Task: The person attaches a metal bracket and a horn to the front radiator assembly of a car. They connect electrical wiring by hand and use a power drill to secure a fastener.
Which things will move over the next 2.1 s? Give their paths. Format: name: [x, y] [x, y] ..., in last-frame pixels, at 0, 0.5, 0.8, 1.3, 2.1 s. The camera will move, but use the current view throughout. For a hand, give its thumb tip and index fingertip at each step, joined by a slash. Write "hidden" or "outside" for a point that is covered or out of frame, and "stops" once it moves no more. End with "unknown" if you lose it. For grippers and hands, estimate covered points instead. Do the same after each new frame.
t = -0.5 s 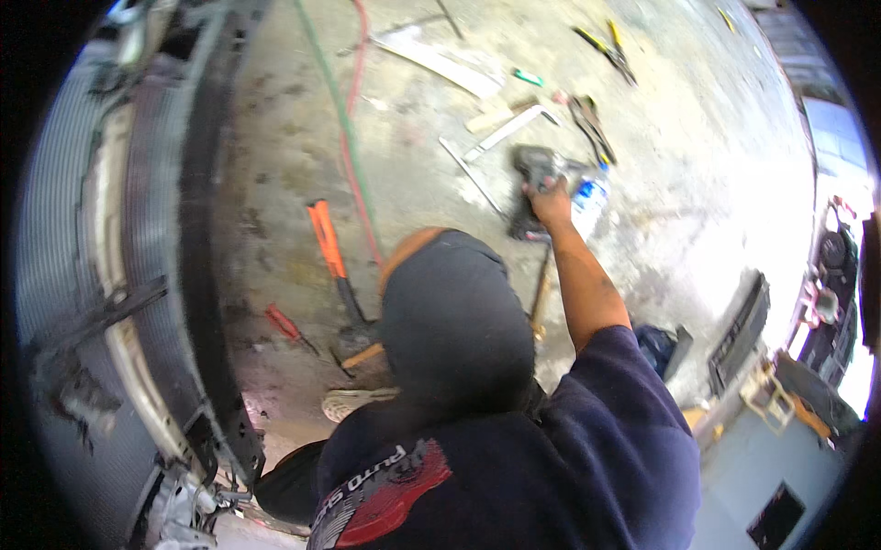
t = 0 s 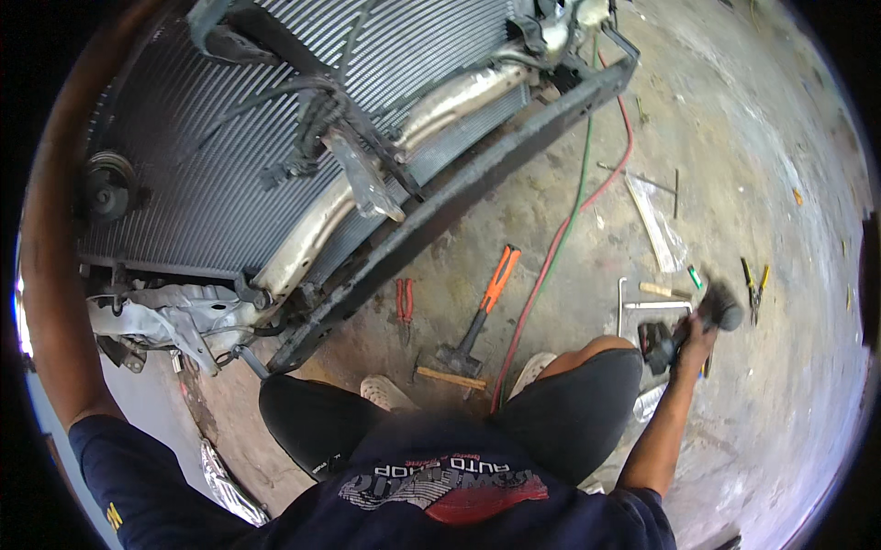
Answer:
gray cordless impact drill: [695, 327] [503, 274] [471, 263] [466, 256] [462, 257]
right hand: [693, 317]/[700, 315] [477, 278]/[485, 254] [448, 271]/[451, 250] [447, 260]/[449, 241] [444, 263]/[446, 244]

